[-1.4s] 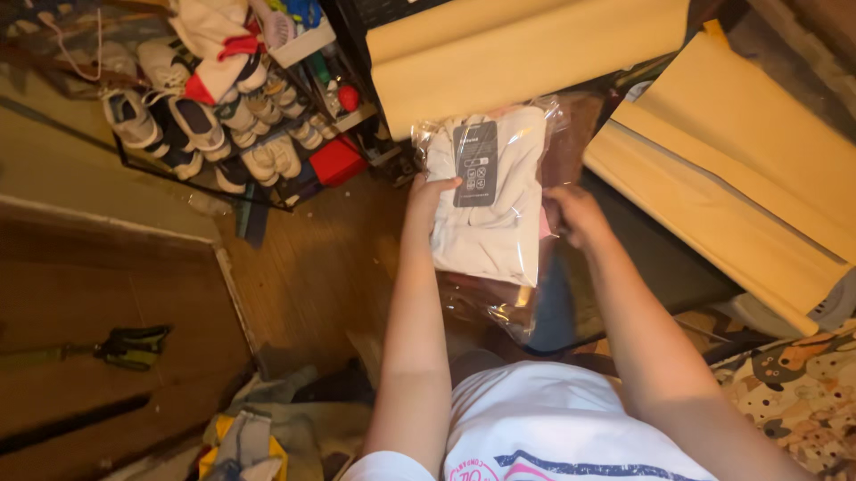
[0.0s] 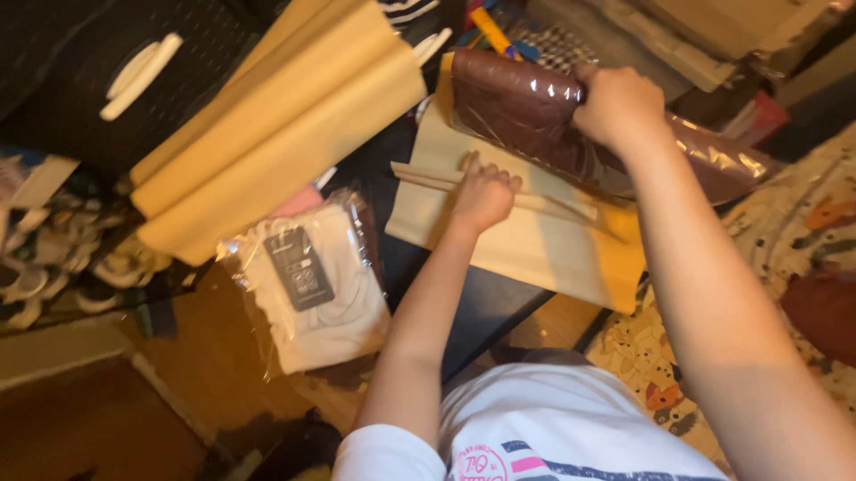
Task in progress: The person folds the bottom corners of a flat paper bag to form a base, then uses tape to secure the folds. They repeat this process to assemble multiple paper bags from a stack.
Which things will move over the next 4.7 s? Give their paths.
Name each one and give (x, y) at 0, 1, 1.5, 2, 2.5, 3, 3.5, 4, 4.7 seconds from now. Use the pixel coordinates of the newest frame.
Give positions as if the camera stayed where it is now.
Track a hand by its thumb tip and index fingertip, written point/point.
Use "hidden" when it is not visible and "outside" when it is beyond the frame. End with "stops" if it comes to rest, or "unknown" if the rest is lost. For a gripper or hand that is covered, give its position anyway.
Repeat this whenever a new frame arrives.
brown garment in clear plastic bag: (588, 127) (539, 182) (523, 168) (474, 187) (414, 249) (413, 222) (426, 257) (424, 283) (458, 230)
creased sheet of kraft paper: (522, 220) (562, 178) (541, 210) (490, 263) (459, 276) (454, 285) (450, 260) (422, 250) (446, 208)
left hand: (506, 191)/(510, 188) (508, 192)/(509, 183) (476, 198)/(472, 197) (381, 259)/(379, 246) (365, 315)/(344, 290) (348, 337)/(340, 327) (335, 362)/(320, 368) (481, 314)/(430, 254) (484, 249)/(499, 214)
right hand: (582, 115)/(578, 87) (525, 182)/(510, 154) (545, 152)/(527, 127) (475, 157)/(467, 136) (430, 232)/(431, 218) (419, 201)/(397, 180) (400, 245)/(372, 240) (493, 159)/(499, 125) (548, 97)/(556, 82)

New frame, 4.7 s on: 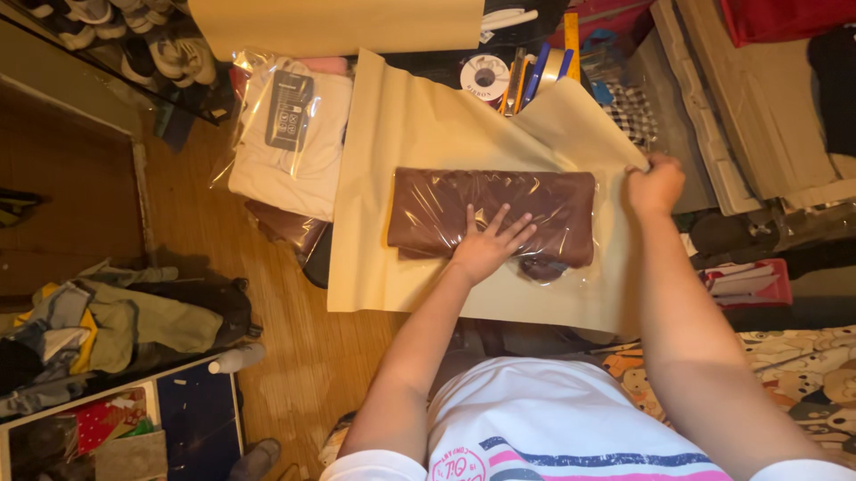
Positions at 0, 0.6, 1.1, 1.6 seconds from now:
brown garment in clear plastic bag: (492, 216) (488, 205) (506, 197) (535, 190)
creased sheet of kraft paper: (488, 200) (506, 192) (520, 203) (553, 191)
left hand: (500, 247)/(534, 226) (489, 237)/(526, 218) (487, 236)/(474, 194) (388, 238)/(391, 233)
right hand: (632, 168)/(645, 162) (648, 118)/(661, 112) (540, 244)/(549, 208) (502, 247)/(501, 200)

